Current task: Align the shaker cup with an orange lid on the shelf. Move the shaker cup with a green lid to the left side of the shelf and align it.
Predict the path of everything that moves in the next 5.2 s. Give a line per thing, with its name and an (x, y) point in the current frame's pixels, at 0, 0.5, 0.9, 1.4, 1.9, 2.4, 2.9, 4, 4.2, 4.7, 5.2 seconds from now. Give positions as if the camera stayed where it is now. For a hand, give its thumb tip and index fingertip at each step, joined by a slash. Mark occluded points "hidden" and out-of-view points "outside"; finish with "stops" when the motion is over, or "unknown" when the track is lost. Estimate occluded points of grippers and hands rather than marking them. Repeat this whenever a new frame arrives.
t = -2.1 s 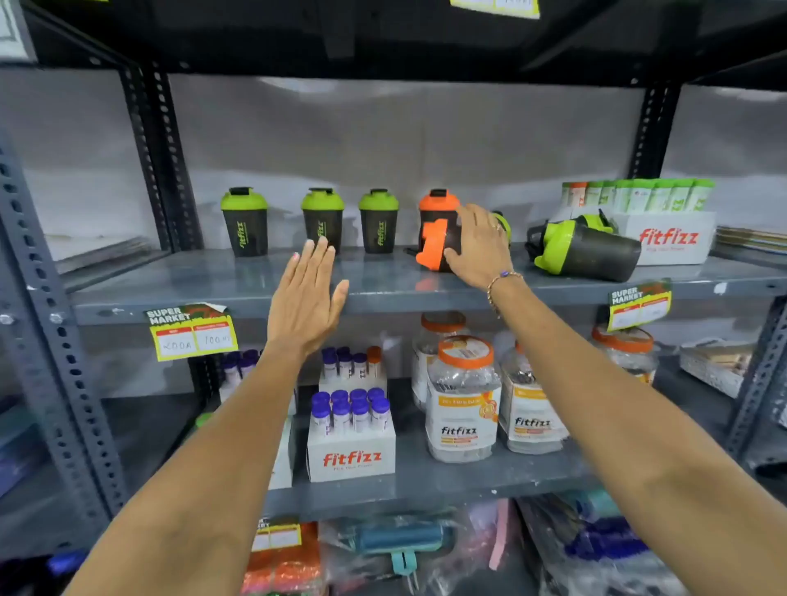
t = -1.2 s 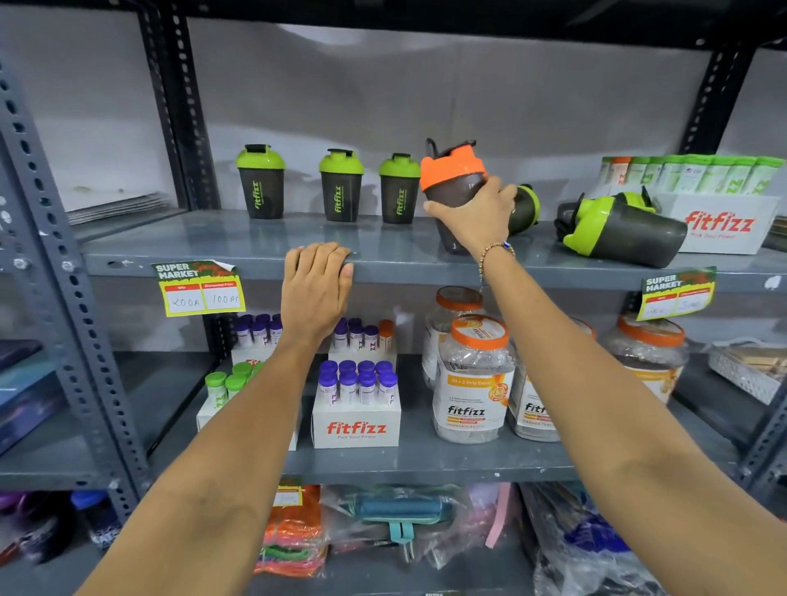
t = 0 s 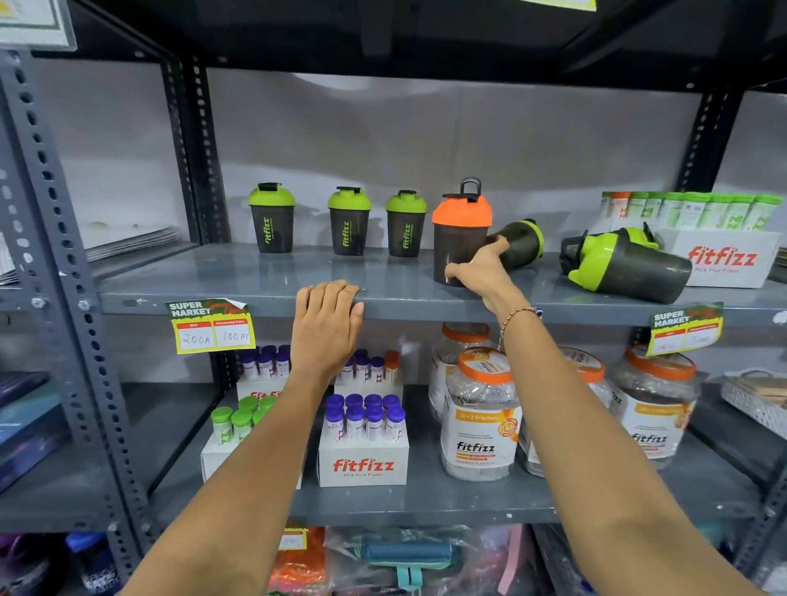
black shaker cup with green lid: (633, 268) (633, 268) (633, 268) (633, 268) (633, 268) (623, 268) (594, 257) (208, 230) (213, 228) (208, 229) (195, 230)
left hand: (355, 300)/(345, 291) (354, 307)/(348, 290) (352, 308)/(347, 291) (353, 308)/(346, 291) (356, 306)/(347, 294) (402, 301)/(386, 297) (404, 301)/(385, 294) (158, 295)/(160, 287) stops
right hand: (440, 274)/(496, 243) (434, 270)/(493, 243) (434, 269)/(492, 243) (437, 274)/(487, 245) (454, 260)/(497, 238) (599, 282)/(624, 231) (569, 287)/(601, 238) (179, 238)/(248, 228) (197, 258)/(262, 229) (195, 261)/(254, 233) (180, 272)/(244, 235)

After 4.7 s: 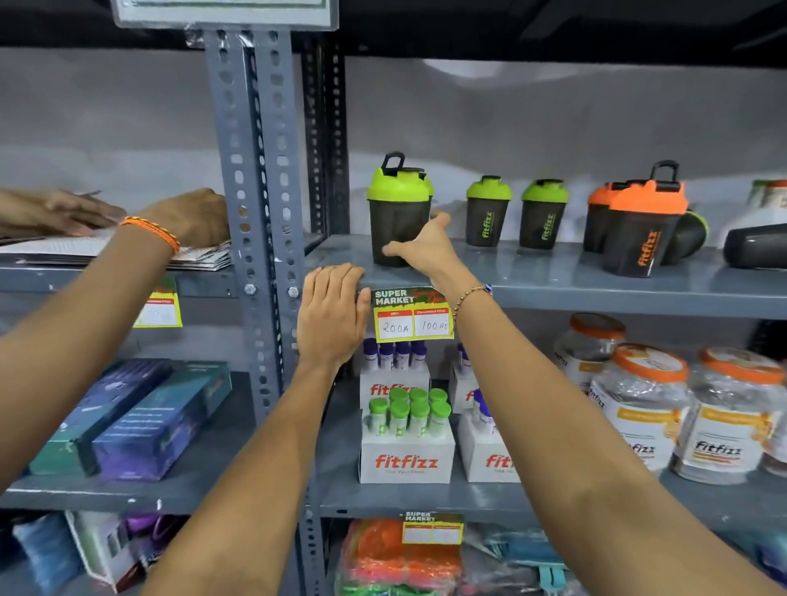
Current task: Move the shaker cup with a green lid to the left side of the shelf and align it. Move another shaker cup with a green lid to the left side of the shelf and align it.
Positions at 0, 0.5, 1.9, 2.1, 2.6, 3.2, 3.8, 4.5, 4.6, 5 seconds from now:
black shaker cup with green lid: (400, 216) (391, 217) (387, 218) stops
black shaker cup with green lid: (687, 236) (687, 236) (687, 236) (687, 236) (687, 236) (687, 236) (679, 237) (675, 236) (702, 229) (664, 213)
left hand: (360, 285)/(353, 272) (361, 284)/(352, 270) (361, 284)/(352, 270) (361, 285)/(351, 272) (362, 286)/(355, 274) (489, 277)/(477, 289) (580, 297)/(550, 286) (577, 295)/(548, 281) (577, 293)/(548, 281) (520, 292)/(490, 278)
right hand: (381, 249)/(428, 222) (371, 260)/(420, 223) (367, 266)/(420, 211) (363, 267)/(418, 212) (364, 263)/(419, 217) (630, 225)/(620, 230) (704, 222)/(714, 245) (686, 220)/(696, 236) (703, 225)/(708, 235) (653, 247)/(680, 239)

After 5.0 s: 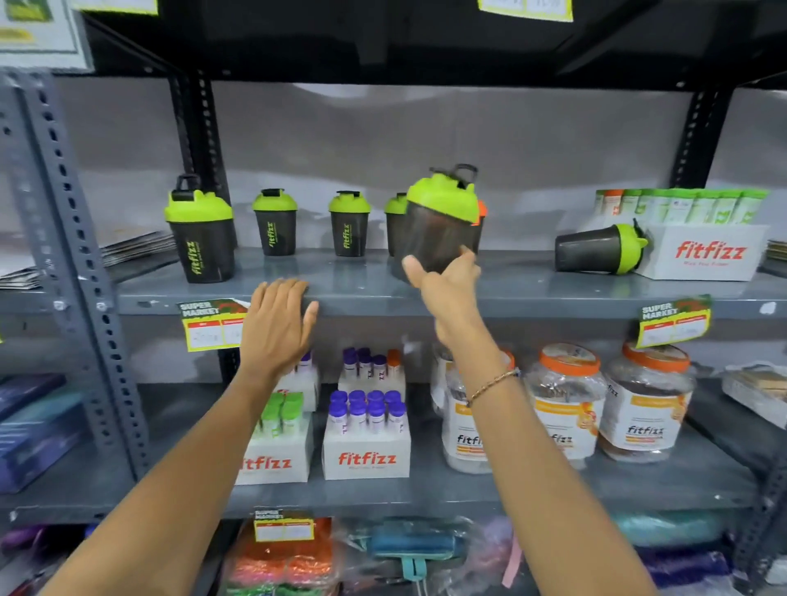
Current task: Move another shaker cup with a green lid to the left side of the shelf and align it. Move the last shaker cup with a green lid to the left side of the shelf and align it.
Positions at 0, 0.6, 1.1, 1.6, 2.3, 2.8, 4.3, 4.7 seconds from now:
black shaker cup with green lid: (438, 226) (305, 234) (294, 233) (293, 233) stops
left hand: (314, 301)/(300, 288) (186, 300)/(179, 288) (181, 300)/(179, 286) (182, 300)/(178, 284) (183, 300)/(181, 286) (184, 301)/(181, 286) (421, 302)/(405, 293) (425, 300)/(408, 286)
right hand: (413, 258)/(455, 250) (291, 261)/(323, 248) (275, 269)/(331, 238) (269, 268)/(338, 236) (271, 267)/(330, 234) (271, 269)/(325, 237) unknown

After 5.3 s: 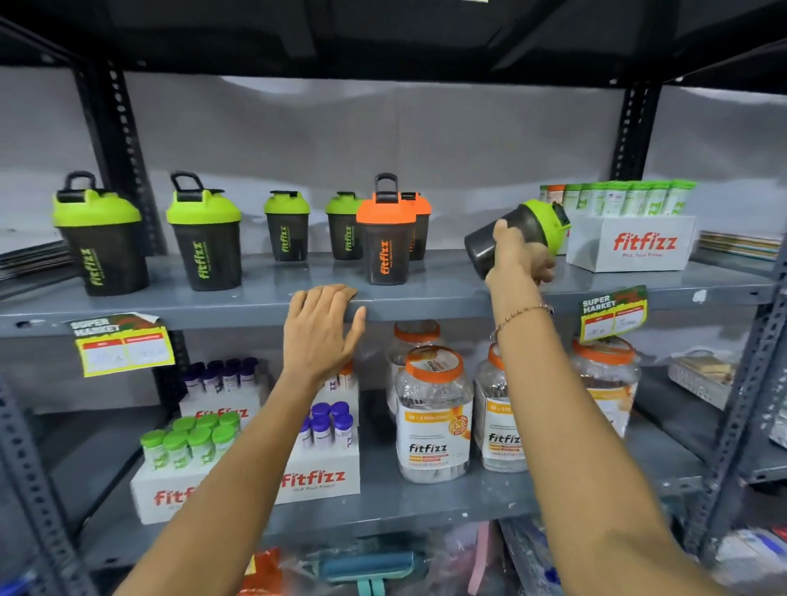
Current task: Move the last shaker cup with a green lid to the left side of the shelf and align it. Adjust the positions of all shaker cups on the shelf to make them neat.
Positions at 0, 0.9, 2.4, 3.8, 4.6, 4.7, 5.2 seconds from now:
black shaker cup with orange lid: (386, 238) (386, 238) (386, 238) (386, 238) (395, 238) (408, 235) (419, 236)
black shaker cup with green lid: (516, 237) (287, 237) (294, 235) (289, 236) (307, 239) (316, 236) (342, 236)
left hand: (354, 304)/(342, 294) (236, 307)/(232, 297) (236, 307)/(232, 297) (295, 262)/(257, 229) (323, 274)/(289, 265) (332, 274)/(295, 264) (354, 273)/(318, 267)
right hand: (495, 225)/(524, 257) (280, 255)/(332, 219) (271, 274)/(336, 247) (395, 232)/(407, 224) (391, 276)/(403, 259) (404, 274)/(416, 258) (417, 272)/(427, 257)

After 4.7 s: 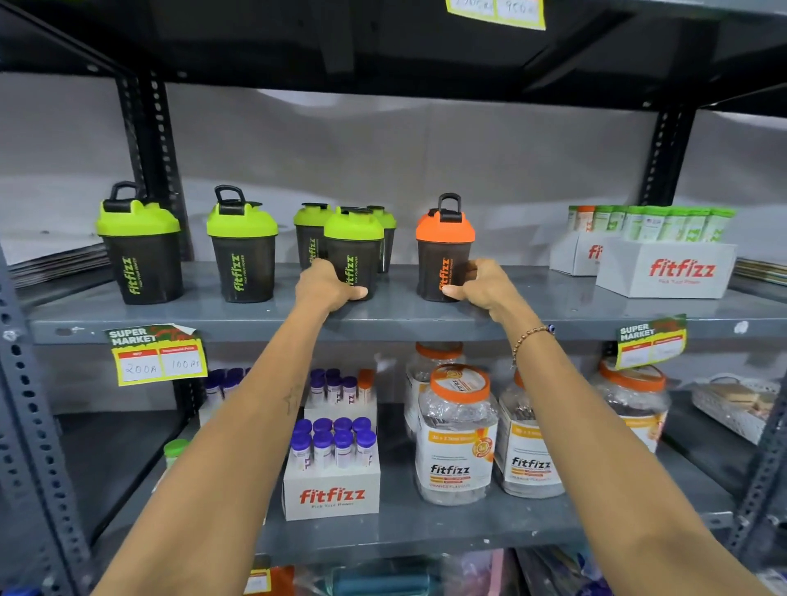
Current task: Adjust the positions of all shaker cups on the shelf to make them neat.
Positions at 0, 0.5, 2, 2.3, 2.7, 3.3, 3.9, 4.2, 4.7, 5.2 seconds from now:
black shaker cup with green lid: (141, 252) (141, 252) (141, 252) (141, 252) (160, 250) (213, 248) stops
black shaker cup with green lid: (243, 252) (243, 252) (243, 252) (243, 252) (252, 253) (299, 250) stops
black shaker cup with green lid: (353, 252) (379, 253) stops
left hand: (367, 290)/(329, 279) (390, 291)/(352, 283) (250, 273)/(240, 275) (153, 271)/(74, 249) (177, 295)/(142, 278) (227, 290)/(191, 277) (223, 288)/(193, 283) stops
right hand: (440, 294)/(450, 278) (453, 292)/(462, 277) (378, 282)/(375, 280) (253, 278)/(285, 259) (245, 296)/(281, 270) (292, 293)/(321, 271) (296, 292)/(313, 278) (294, 293)/(316, 278) (295, 295)/(315, 279) (298, 297)/(317, 285)

